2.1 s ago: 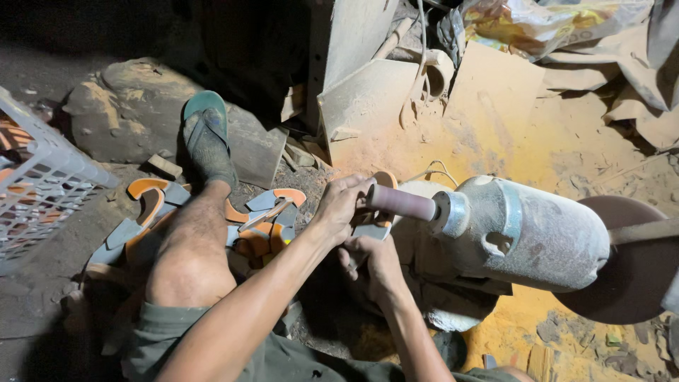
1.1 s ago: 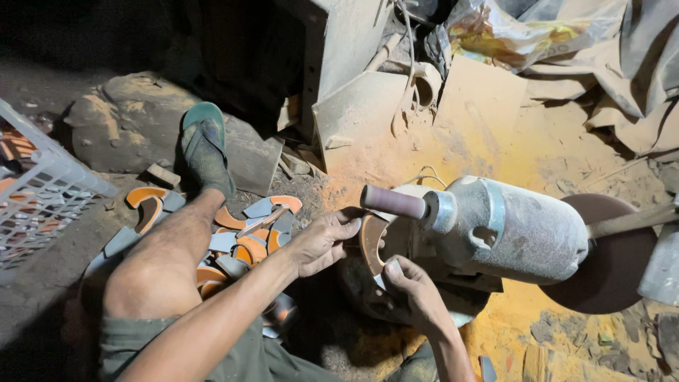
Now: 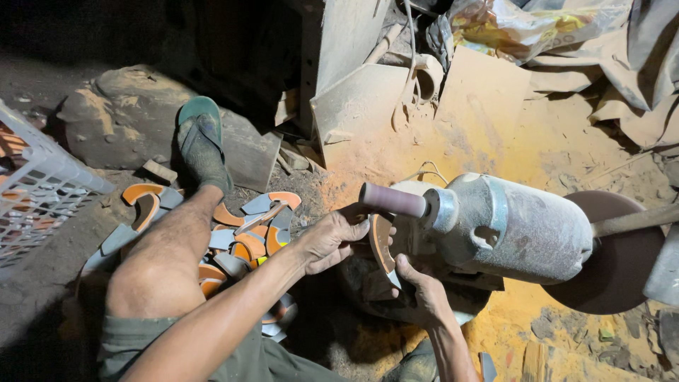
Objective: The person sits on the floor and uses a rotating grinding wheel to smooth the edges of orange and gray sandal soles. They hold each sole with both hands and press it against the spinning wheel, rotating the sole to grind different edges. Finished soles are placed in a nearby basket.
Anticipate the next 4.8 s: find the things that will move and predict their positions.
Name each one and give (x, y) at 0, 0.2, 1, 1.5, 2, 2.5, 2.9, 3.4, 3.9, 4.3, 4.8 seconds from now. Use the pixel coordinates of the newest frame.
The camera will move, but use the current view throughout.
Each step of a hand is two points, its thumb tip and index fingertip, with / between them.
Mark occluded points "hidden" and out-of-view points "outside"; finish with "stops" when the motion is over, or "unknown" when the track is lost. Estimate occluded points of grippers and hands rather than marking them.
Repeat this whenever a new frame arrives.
curved orange and gray sole piece: (380, 246) (381, 246) (379, 221) (379, 222) (380, 245) (378, 252) (378, 251) (377, 222) (376, 223) (374, 250) (388, 241)
left hand: (369, 224)/(383, 229) (370, 219)/(381, 213) (366, 180)/(367, 166) (369, 171)/(379, 175) (370, 217)/(383, 218) (367, 226)/(384, 222) (368, 219)/(383, 222) (366, 173)/(371, 176) (366, 176)/(373, 185) (367, 216)/(380, 219) (380, 236)/(376, 231)
right hand: (403, 258)/(390, 269) (399, 254)/(387, 263) (388, 230)/(377, 238) (392, 232)/(380, 241) (398, 246)/(386, 263) (395, 264)/(383, 272) (392, 256)/(380, 271) (381, 228)/(376, 239) (383, 231)/(372, 243) (386, 257)/(374, 271) (391, 256)/(380, 251)

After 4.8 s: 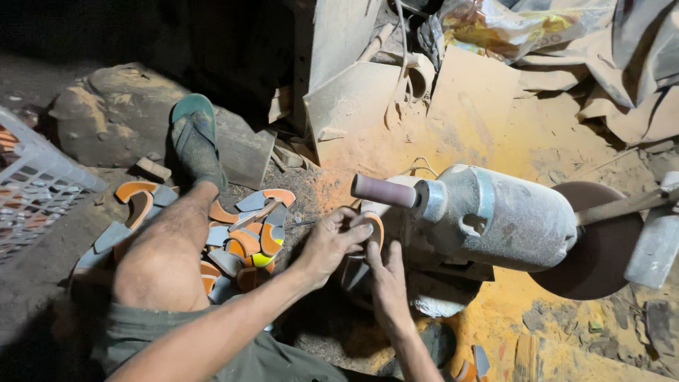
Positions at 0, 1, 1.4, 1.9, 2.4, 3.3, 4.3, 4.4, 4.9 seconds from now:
curved orange and gray sole piece: (377, 231) (360, 240) (358, 237) (366, 237) (357, 220) (382, 175) (370, 210) (372, 207) (368, 212)
left hand: (369, 226)/(365, 222) (356, 212)/(364, 216) (351, 213)/(366, 211) (358, 214)/(370, 224) (349, 205)/(363, 207) (365, 190)/(372, 182) (360, 192)/(369, 181) (364, 188)/(371, 184) (363, 214)/(369, 208)
right hand: (380, 245)/(370, 242) (369, 221)/(355, 227) (365, 225)/(356, 230) (372, 230)/(356, 240) (343, 243)/(341, 242) (360, 220)/(360, 236) (356, 228)/(372, 234) (356, 223)/(373, 227) (356, 230)/(370, 238)

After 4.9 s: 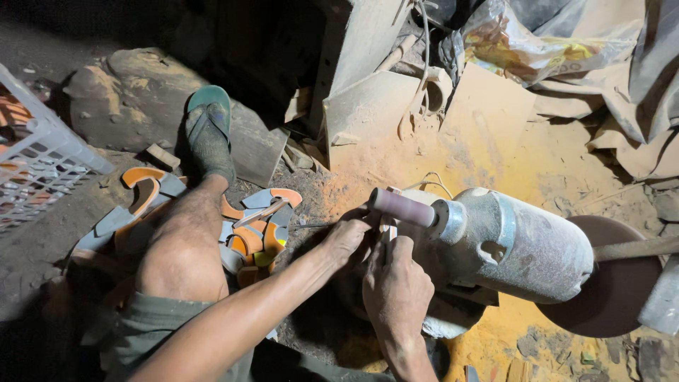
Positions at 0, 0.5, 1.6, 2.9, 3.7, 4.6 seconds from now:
curved orange and gray sole piece: (389, 226) (385, 235) (386, 227) (384, 238) (374, 238) (384, 225)
left hand: (380, 225)/(388, 220) (370, 221)/(381, 213) (375, 215)/(386, 210) (367, 219)/(375, 211) (373, 183)/(382, 199) (393, 163)/(399, 172)
right hand: (379, 244)/(392, 254) (385, 249)/(384, 250) (388, 244)/(384, 240) (388, 256)/(384, 249) (389, 252)/(370, 256) (391, 234)/(380, 238)

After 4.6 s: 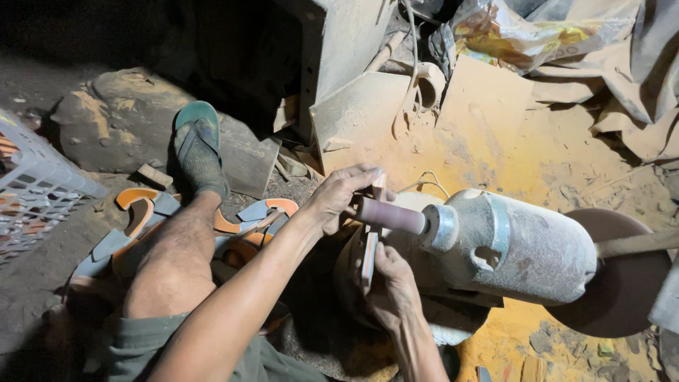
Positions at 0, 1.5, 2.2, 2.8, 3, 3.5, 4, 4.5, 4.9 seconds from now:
curved orange and gray sole piece: (372, 233) (369, 223) (368, 250) (369, 275) (366, 279) (366, 257) (367, 259) (375, 228) (393, 194)
left hand: (376, 170)/(384, 178) (359, 163)/(372, 169) (369, 194)/(376, 198) (375, 225)/(389, 244) (370, 232)/(382, 238) (365, 222)/(372, 222) (366, 235)/(378, 230) (356, 221)/(369, 220) (370, 212)/(377, 210)
right hand: (380, 242)/(369, 247) (386, 235)/(375, 236) (370, 261)/(356, 256) (360, 289)/(348, 281) (383, 266)/(360, 277) (375, 244)/(354, 258) (377, 248)/(354, 261) (348, 253)/(352, 260) (355, 240)/(358, 245)

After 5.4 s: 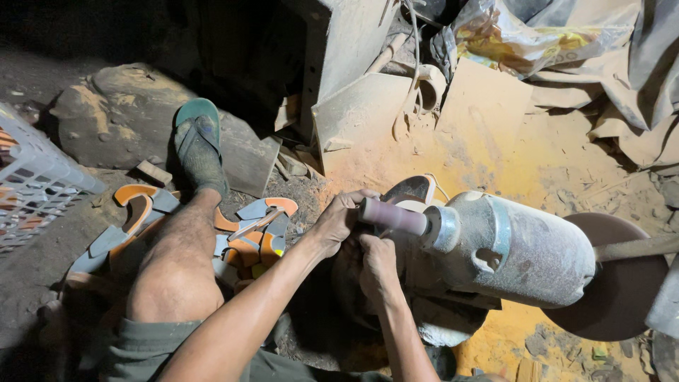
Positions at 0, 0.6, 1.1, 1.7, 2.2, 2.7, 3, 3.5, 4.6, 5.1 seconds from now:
curved orange and gray sole piece: (395, 196) (382, 225) (383, 203) (384, 199) (351, 240) (363, 268) (374, 247) (383, 231) (378, 250) (383, 238)
left hand: (378, 214)/(385, 205) (367, 221)/(373, 222) (376, 220)/(382, 218) (376, 221)/(381, 220) (340, 248)/(351, 236) (345, 270)/(361, 253) (367, 227)/(377, 206) (374, 204)/(385, 201) (373, 235)/(382, 230) (374, 218)/(385, 208)
right hand: (359, 240)/(358, 246) (352, 248)/(354, 256) (374, 243)/(376, 254) (371, 242)/(372, 251) (377, 255)/(360, 260) (348, 277)/(352, 280) (353, 259)/(359, 271) (364, 241)/(366, 252) (353, 265)/(352, 279) (361, 249)/(363, 258)

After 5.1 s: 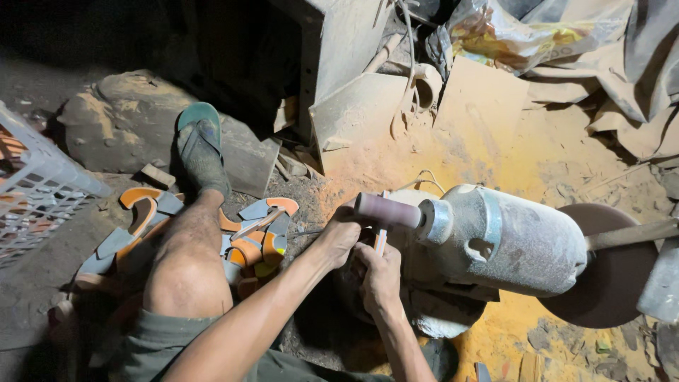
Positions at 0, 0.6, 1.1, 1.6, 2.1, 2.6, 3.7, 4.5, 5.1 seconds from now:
curved orange and gray sole piece: (381, 236) (380, 246) (378, 247) (381, 237) (370, 257) (379, 227) (374, 265) (376, 239) (369, 263)
left hand: (372, 217)/(383, 207) (371, 230)/(381, 218) (367, 233)/(374, 226) (370, 216)/(378, 204) (367, 236)/(377, 247) (367, 199)/(379, 198) (366, 225)/(375, 235) (373, 198)/(381, 198) (366, 231)/(377, 233)
right hand: (360, 247)/(362, 256) (358, 260)/(361, 272) (357, 259)/(357, 272) (358, 242)/(362, 254) (347, 271)/(351, 282) (367, 242)/(374, 256) (385, 240)/(372, 250) (382, 228)/(371, 241) (383, 243)/(367, 257)

